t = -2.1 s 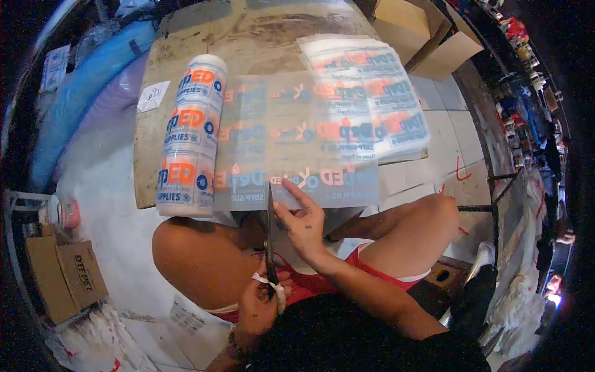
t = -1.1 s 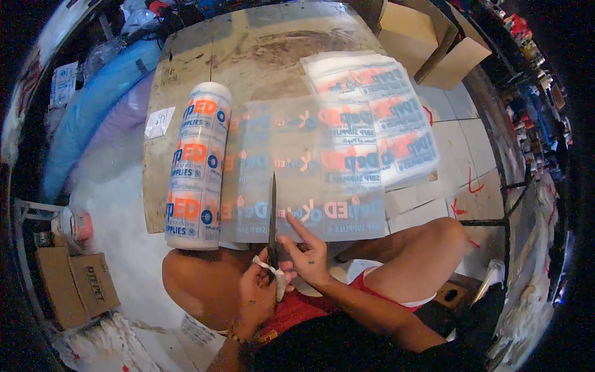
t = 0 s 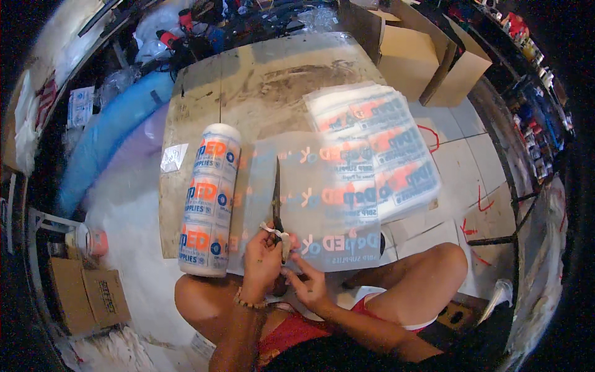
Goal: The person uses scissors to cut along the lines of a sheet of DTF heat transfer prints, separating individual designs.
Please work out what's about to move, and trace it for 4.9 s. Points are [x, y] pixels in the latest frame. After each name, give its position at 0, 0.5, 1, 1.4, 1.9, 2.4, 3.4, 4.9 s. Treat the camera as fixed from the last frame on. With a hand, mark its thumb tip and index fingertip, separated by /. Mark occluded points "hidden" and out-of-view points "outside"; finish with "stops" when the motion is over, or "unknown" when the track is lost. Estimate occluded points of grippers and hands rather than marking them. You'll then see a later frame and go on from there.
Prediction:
large scissors with cloth-wrapped handle: [277, 209] [275, 163] [218, 161] [188, 179] [190, 189] [168, 198] [282, 318] [284, 268]
roll of printed transfer film: [210, 200] [210, 200] [210, 200] [210, 200] [211, 204] [185, 217] [215, 199] [215, 199]
translucent printed transfer sheet: [330, 200] [328, 202] [364, 176] [382, 153] [376, 149] stops
translucent printed transfer sheet: hidden hidden hidden hidden hidden [246, 227] [345, 222] [333, 208]
left hand: [288, 238]/[288, 229] [281, 180]/[284, 181] [232, 199]/[225, 176] [200, 211]/[190, 188] [200, 226]/[172, 192] [182, 232]/[158, 205] [290, 351]/[284, 331] [296, 300]/[285, 275]
right hand: [287, 273]/[291, 254] [283, 271]/[287, 250] [346, 227]/[344, 212] [378, 193]/[375, 182] [250, 242]/[259, 215] [301, 213]/[288, 182] [298, 268]/[306, 243] [296, 268]/[301, 247]

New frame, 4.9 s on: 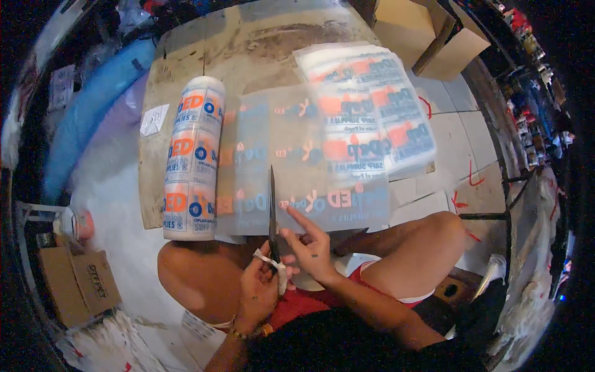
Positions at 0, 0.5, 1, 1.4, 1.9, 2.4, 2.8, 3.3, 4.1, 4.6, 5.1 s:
large scissors with cloth-wrapped handle: [272, 232] [270, 188] [267, 133] [210, 94] [166, 131] [126, 162] [129, 178] [185, 241] [286, 271] [282, 257] [281, 235]
roll of printed transfer film: [193, 158] [193, 158] [193, 158] [193, 158] [193, 158] [164, 163] [180, 167] [190, 156] stops
translucent printed transfer sheet: [330, 158] [328, 156] [328, 158] [347, 135] [369, 112] [374, 106] stops
translucent printed transfer sheet: hidden hidden hidden hidden hidden [233, 159] [313, 149] [321, 162] [333, 157] stops
left hand: [287, 268]/[274, 241] [283, 223]/[277, 203] [280, 156]/[278, 154] [231, 132]/[217, 111] [185, 178]/[149, 136] [148, 181]/[120, 159] [155, 204]/[126, 182] [211, 279]/[188, 254] [297, 301]/[282, 274] [295, 293]/[280, 266] [292, 269]/[280, 245]
right hand: [286, 233]/[290, 209] [291, 233]/[290, 209] [282, 236]/[287, 213] [317, 203]/[320, 185] [340, 176]/[352, 149] [242, 198]/[242, 173] [380, 191]/[379, 162] [328, 232]/[364, 200] [289, 225]/[297, 202] [288, 228]/[297, 203] [291, 230]/[296, 206]

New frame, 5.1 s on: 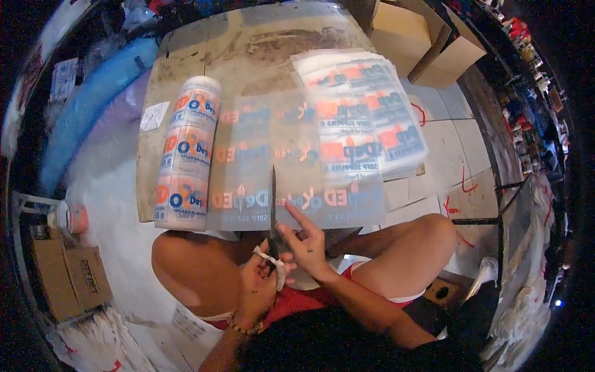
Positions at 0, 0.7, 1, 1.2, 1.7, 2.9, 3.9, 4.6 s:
large scissors with cloth-wrapped handle: [273, 231] [271, 190] [271, 176] [272, 164] [269, 134] [159, 159] [169, 141] [142, 164]
roll of printed transfer film: [189, 153] [189, 153] [189, 153] [189, 153] [189, 153] [189, 153] [186, 151] [178, 158]
translucent printed transfer sheet: [329, 158] [329, 160] [328, 161] [328, 159] [328, 158] [365, 127] [370, 110] [370, 110]
left hand: [284, 265]/[273, 241] [280, 225]/[274, 208] [282, 208]/[276, 194] [285, 196]/[284, 191] [277, 160]/[279, 160] [179, 198]/[164, 174] [179, 186]/[147, 140] [161, 196]/[131, 172]
right hand: [284, 226]/[289, 203] [286, 236]/[287, 207] [283, 234]/[286, 212] [281, 233]/[285, 214] [277, 231]/[283, 209] [350, 176]/[370, 148] [237, 194]/[252, 164] [373, 176]/[374, 154]

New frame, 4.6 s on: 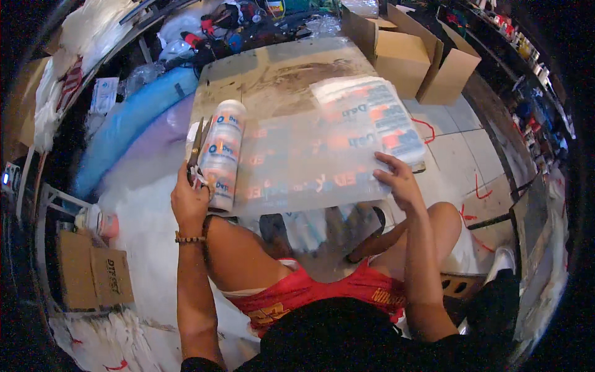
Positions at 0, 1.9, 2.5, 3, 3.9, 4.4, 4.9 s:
large scissors with cloth-wrapped handle: [194, 156] [290, 212] [293, 164] [282, 112] [224, 156] [205, 140] [198, 150]
roll of printed transfer film: [223, 155] [234, 150] [234, 150] [234, 150] [234, 150] [234, 150] [225, 152]
translucent printed transfer sheet: [335, 156] [336, 160] [338, 158] [345, 153] [373, 127] stops
left hand: [207, 183]/[184, 161] [299, 235]/[293, 220] [301, 184]/[301, 183] [292, 130]/[288, 127] [235, 183]/[225, 165] [218, 174]/[196, 147] [208, 178]/[187, 152]
right hand: [376, 168]/[377, 153] [300, 220]/[306, 201] [299, 223]/[307, 203] [306, 212]/[314, 194] [358, 162]/[379, 143] [320, 190]/[335, 168] [269, 175]/[269, 153]

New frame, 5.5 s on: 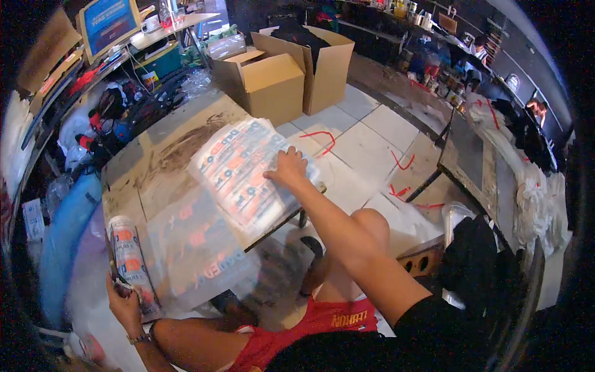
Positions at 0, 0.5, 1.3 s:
roll of printed transfer film: [132, 265] [131, 266] [123, 277]
right hand: [266, 176]/[282, 158] [280, 159]/[286, 147] [213, 251]/[207, 231]

